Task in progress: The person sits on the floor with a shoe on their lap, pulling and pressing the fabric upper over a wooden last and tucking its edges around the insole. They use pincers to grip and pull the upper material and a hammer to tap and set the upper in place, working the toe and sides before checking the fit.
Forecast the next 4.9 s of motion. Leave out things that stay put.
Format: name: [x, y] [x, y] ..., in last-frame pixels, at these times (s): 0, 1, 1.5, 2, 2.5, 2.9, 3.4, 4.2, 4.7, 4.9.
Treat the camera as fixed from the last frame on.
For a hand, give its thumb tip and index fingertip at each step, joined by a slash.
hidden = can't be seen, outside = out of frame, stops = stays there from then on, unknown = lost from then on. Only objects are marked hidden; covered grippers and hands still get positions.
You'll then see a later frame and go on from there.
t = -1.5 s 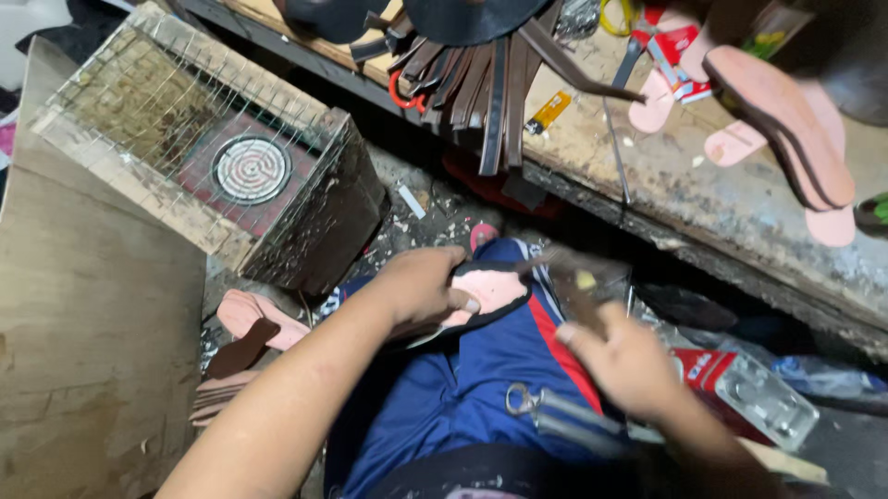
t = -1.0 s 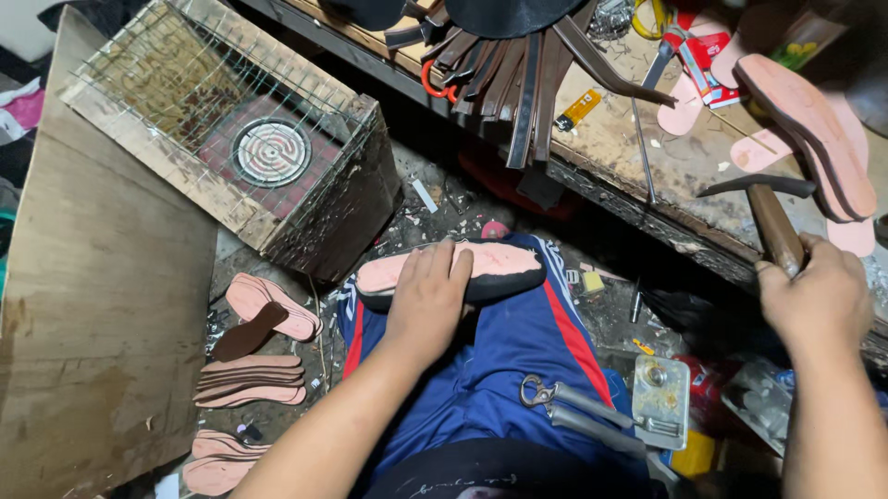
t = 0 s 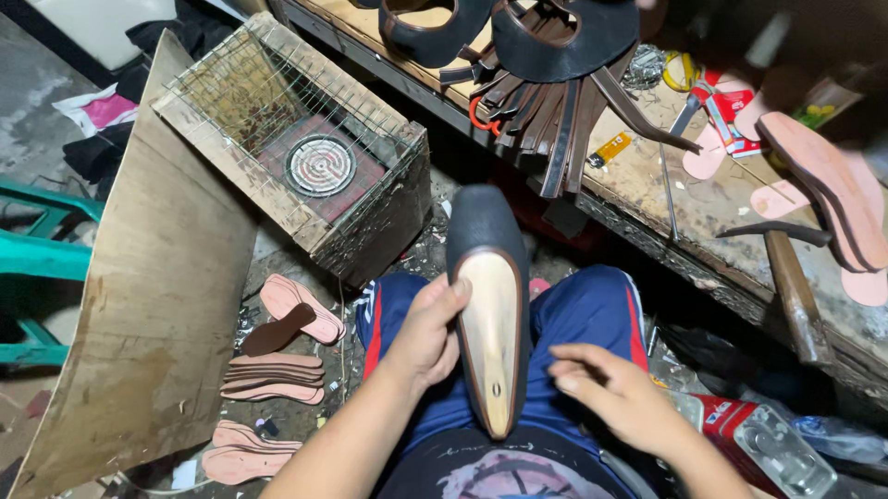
black shoe on wooden last: [487, 305] [514, 294] [474, 272] [482, 297] [432, 287] [440, 310] [438, 313] [466, 326] [401, 273] [396, 263]
long thin screwdriver: [667, 191] [667, 191] [667, 191] [667, 191] [667, 191] [667, 191] [667, 191] [667, 191] [674, 183] [678, 174]
left hand: [465, 282]/[494, 269] [497, 315]/[500, 268] [471, 291]/[453, 261] [431, 232]/[435, 202] [411, 232]/[387, 203] [453, 296]/[425, 222] [438, 279]/[441, 227] [487, 314]/[468, 242] [407, 264]/[367, 195] [402, 257]/[361, 192]
right hand: [565, 381]/[556, 358] [580, 219]/[548, 184] [538, 248]/[524, 205] [514, 261]/[457, 289] [484, 289]/[482, 294] [473, 284]/[467, 253] [467, 274]/[458, 258] [486, 276]/[479, 258] [658, 210]/[677, 174] [661, 207]/[671, 193]

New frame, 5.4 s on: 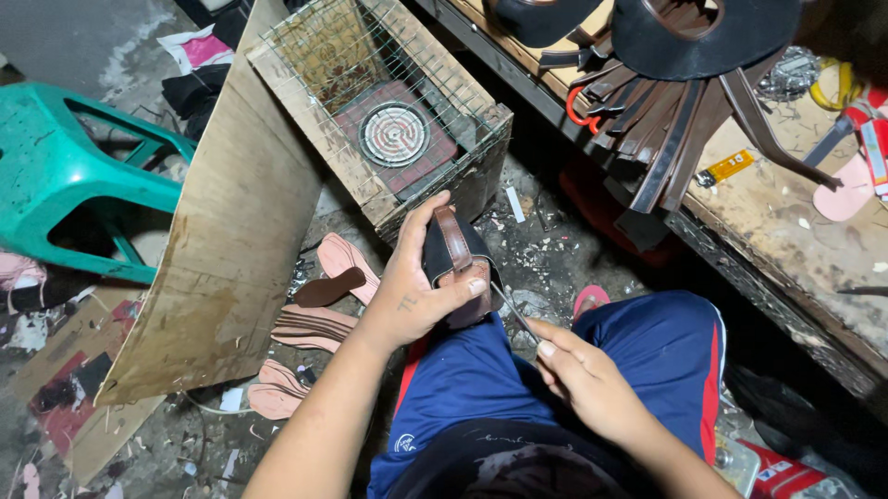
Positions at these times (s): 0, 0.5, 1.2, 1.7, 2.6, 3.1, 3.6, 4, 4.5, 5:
black shoe on wooden last: [461, 270] [471, 269] [453, 259] [485, 258] [481, 273] [430, 269] [443, 269] [452, 289] [481, 284] [515, 324]
grey-handled pincers: [653, 480] [653, 480] [653, 480] [653, 480] [653, 480] [653, 480] [653, 480] [669, 454] [518, 359] [562, 385]
long thin screwdriver: [519, 316] [530, 300] [511, 302] [505, 309] [529, 319] [682, 280] [833, 243] stops
left hand: [479, 284]/[443, 193] [493, 301]/[464, 206] [480, 251]/[409, 163] [501, 289]/[468, 199] [490, 311]/[484, 228] [426, 274]/[396, 193] [455, 275]/[423, 191] [488, 323]/[422, 226] [507, 310]/[485, 235] [533, 341]/[528, 284]
right hand: [546, 347]/[524, 322] [552, 340]/[524, 314] [554, 345]/[539, 306] [543, 340]/[515, 336] [569, 353]/[550, 358] [739, 272]/[754, 275] [782, 270]/[806, 265] [646, 460]/[665, 446] [529, 384]/[516, 364] [569, 411]/[570, 392]

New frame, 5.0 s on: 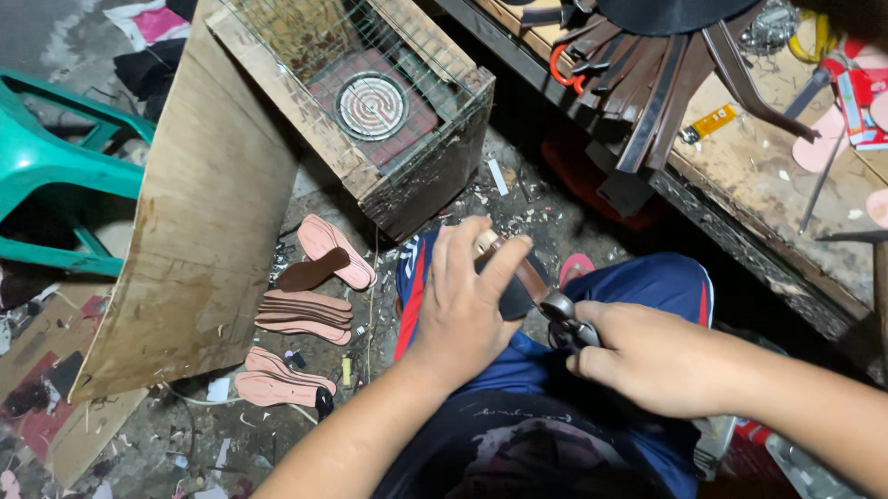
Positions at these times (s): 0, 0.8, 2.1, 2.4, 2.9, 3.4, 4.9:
black shoe on wooden last: [511, 280] [464, 192] [481, 257] [492, 267] [457, 224] [488, 217] [458, 298]
grey-handled pincers: [569, 326] [513, 218] [563, 333] [593, 348] [514, 258] [562, 282] hidden
left hand: [528, 298]/[524, 237] [486, 218]/[466, 144] [479, 304]/[497, 242] [495, 308]/[516, 249] [468, 253]/[461, 182] [492, 238]/[500, 168] [452, 233]/[471, 213]
right hand: [567, 364]/[566, 347] [504, 249]/[523, 225] [572, 332]/[529, 335] [570, 340]/[552, 333] [506, 271]/[492, 252] [560, 301]/[556, 248] [509, 260]/[494, 243]

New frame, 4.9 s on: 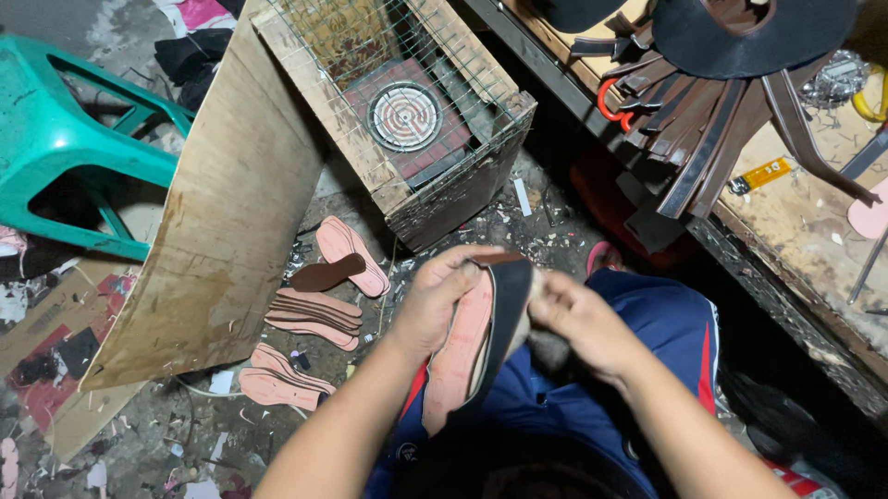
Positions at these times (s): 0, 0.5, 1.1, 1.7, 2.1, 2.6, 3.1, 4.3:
black shoe on wooden last: [476, 340] [509, 342] [541, 379] [501, 349] [494, 343] [498, 327] [564, 342] [546, 353]
grey-handled pincers: hidden hidden hidden hidden hidden hidden outside [531, 426]
left hand: [478, 272]/[500, 252] [501, 317]/[520, 297] [541, 395]/[549, 349] [497, 315]/[510, 291] [480, 315]/[497, 296] [498, 305]/[493, 283] [511, 379]/[511, 320] [490, 388]/[510, 366]
right hand: [533, 305]/[519, 283] [533, 368]/[559, 300] [588, 369]/[567, 331] [486, 323]/[494, 252] [482, 316]/[480, 270] [530, 352]/[539, 295] [549, 313]/[535, 291] [525, 424]/[538, 374]

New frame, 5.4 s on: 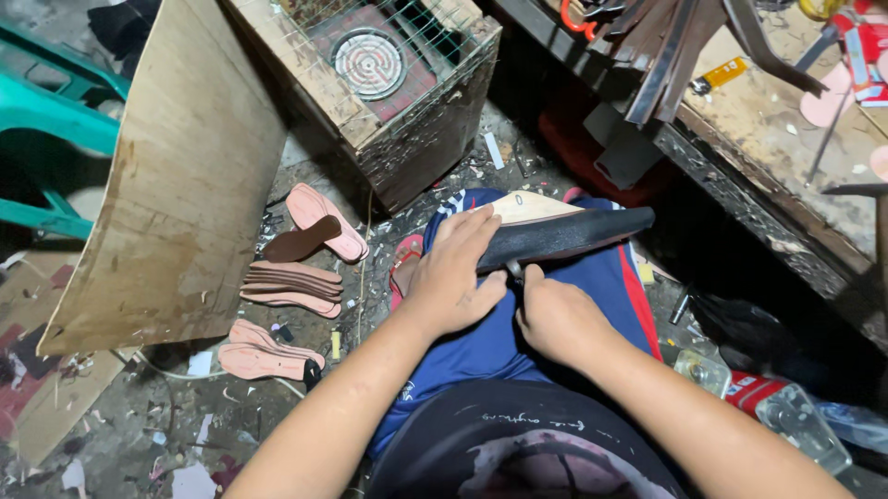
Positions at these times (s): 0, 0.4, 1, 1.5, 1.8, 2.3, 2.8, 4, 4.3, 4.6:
black shoe on wooden last: [548, 230] [561, 230] [561, 237] [575, 229] [575, 232] [580, 223] [588, 228] [594, 226] [573, 239] [565, 238]
wooden-handled hammer: [878, 222] [878, 222] [878, 222] [878, 222] [878, 222] [878, 222] [878, 222] [878, 222] outside [703, 260]
grey-handled pincers: [522, 281] [566, 275] [574, 277] [599, 262] [605, 267] [598, 256] [631, 307] [642, 372] stops
left hand: [497, 279]/[495, 222] [522, 256]/[531, 213] [522, 268]/[531, 221] [559, 249]/[570, 203] [559, 257]/[567, 209] [582, 233]/[580, 190] [586, 251]/[590, 205] [604, 257]/[598, 205] [555, 268]/[569, 208] [551, 255]/[570, 222]
right hand: [523, 307]/[536, 289] [583, 295]/[584, 279] [586, 304]/[595, 295] [617, 288]/[616, 272] [599, 282]/[616, 278] [613, 290]/[617, 256] [611, 292]/[591, 282] [753, 285]/[784, 260] [858, 253]/outside [678, 290]/[675, 281]

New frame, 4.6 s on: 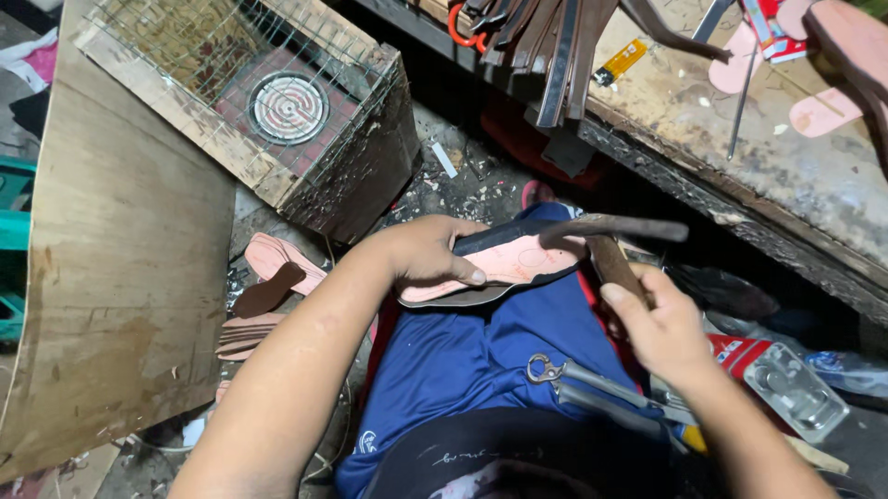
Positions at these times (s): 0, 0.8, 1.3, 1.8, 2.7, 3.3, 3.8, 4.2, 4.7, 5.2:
black shoe on wooden last: [493, 263] [490, 263] [497, 272] [484, 228] [480, 274] [490, 284] [490, 287] [492, 276] [517, 258] [525, 246]
wooden-handled hammer: [617, 274] [550, 284] [622, 224] [777, 171] [797, 194] stops
grey-handled pincers: [592, 391] [592, 391] [592, 391] [592, 391] [603, 364] [585, 288] [572, 294] [569, 289] [562, 279] [566, 291]
left hand: [479, 286]/[498, 243] [455, 289]/[462, 241] [462, 310]/[471, 254] [456, 208]/[433, 162] [458, 265]/[453, 253] [530, 286]/[536, 239] [530, 293]/[538, 248] [530, 288]/[532, 236] [541, 254]/[534, 216] [543, 264]/[523, 217]
right hand: [619, 293]/[618, 282] [533, 308]/[541, 285] [606, 264]/[628, 229] [760, 203]/[791, 180] [578, 380]/[600, 336] [586, 306]/[589, 275] [572, 318]/[582, 296] [572, 315]/[580, 296] [575, 306]/[579, 287] [566, 314]/[577, 287]

